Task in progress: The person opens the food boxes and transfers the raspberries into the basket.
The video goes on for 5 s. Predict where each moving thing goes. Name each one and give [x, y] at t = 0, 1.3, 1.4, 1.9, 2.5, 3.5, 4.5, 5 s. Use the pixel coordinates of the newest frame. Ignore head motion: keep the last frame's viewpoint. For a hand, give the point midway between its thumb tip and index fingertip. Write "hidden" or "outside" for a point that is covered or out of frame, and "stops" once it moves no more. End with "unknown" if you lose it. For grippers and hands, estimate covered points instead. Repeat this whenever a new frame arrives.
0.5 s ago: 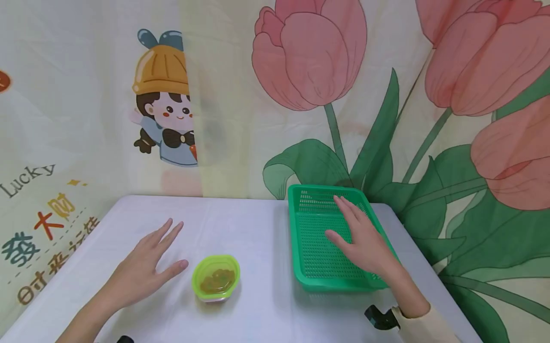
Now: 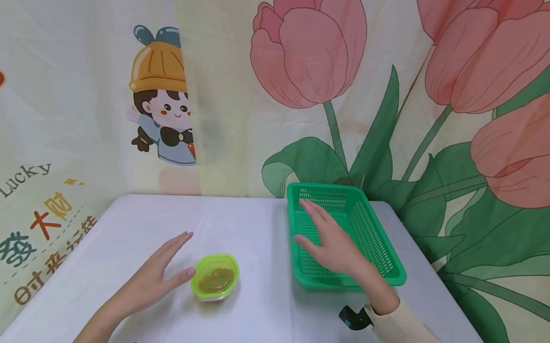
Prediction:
left hand: [183, 249] [188, 267] [188, 268] [189, 272] [190, 273] stops
right hand: [284, 218] [224, 251] [222, 254] [215, 268] [213, 280] [213, 290] stops

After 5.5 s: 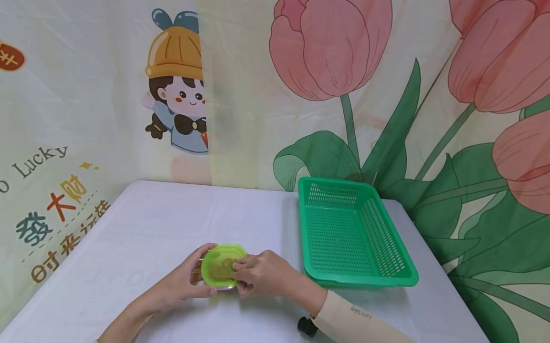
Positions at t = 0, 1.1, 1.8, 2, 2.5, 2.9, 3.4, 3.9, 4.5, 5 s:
lime green plastic lid: [224, 265] [222, 253] [231, 231] [234, 225] [236, 223] [241, 222] [247, 226] [248, 228] [246, 231] [244, 231]
right hand: [224, 276] [225, 253] [233, 228] [237, 222] [241, 219] [245, 220] [248, 223] [251, 226] [249, 228] [249, 232]

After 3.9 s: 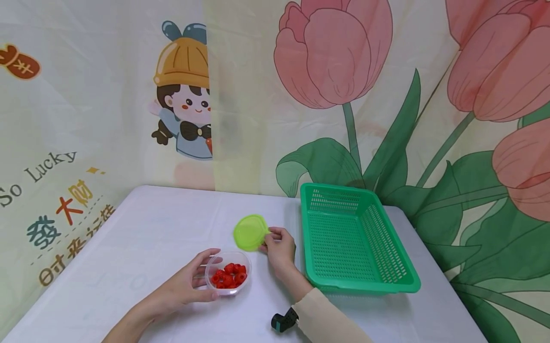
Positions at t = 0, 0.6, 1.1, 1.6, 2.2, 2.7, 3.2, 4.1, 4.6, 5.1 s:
right hand: [254, 231] [252, 233] [252, 236] [245, 234] [225, 246] [220, 260] [215, 271] [212, 279] stops

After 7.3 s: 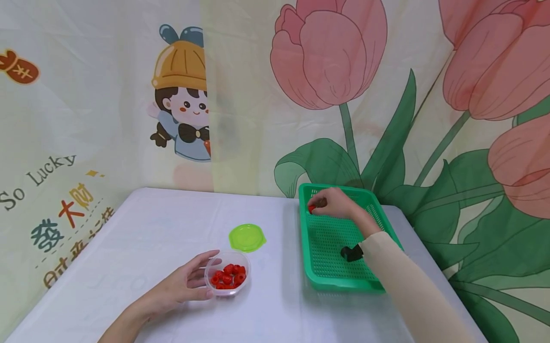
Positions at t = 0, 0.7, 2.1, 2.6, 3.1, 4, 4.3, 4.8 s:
red raspberry: [311, 209] [314, 223] [314, 230] stops
right hand: [296, 208] [300, 221] [299, 229] [299, 229] [299, 219] [253, 234] [236, 249] [223, 263]

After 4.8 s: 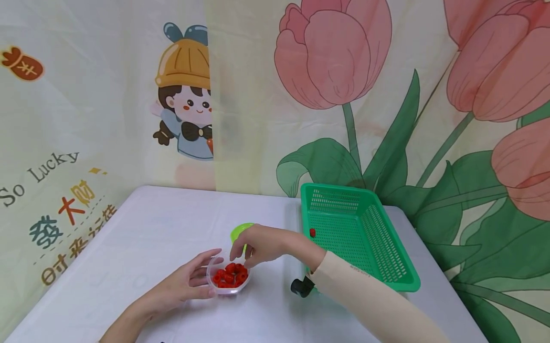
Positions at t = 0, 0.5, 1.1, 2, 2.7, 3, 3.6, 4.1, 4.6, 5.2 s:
red raspberry: hidden hidden hidden hidden [240, 280] [240, 279] [274, 230] [314, 209] [322, 214] [324, 225]
right hand: [225, 262] [225, 268] [226, 273] [228, 277] [227, 277] [227, 277] [260, 231] [299, 209] [307, 214] [309, 223]

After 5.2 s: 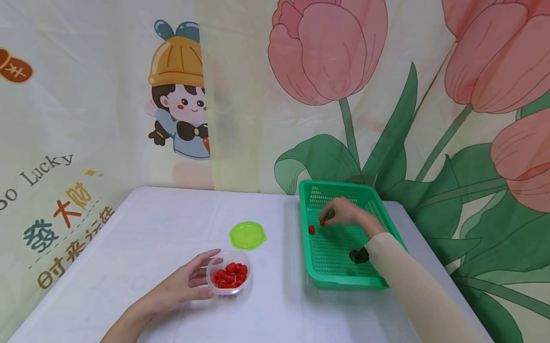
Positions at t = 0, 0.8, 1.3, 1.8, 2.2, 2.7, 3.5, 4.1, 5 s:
right hand: [308, 221] [309, 227] [309, 228] [305, 216] [282, 213] [247, 234] [216, 260] [214, 268] [215, 269]

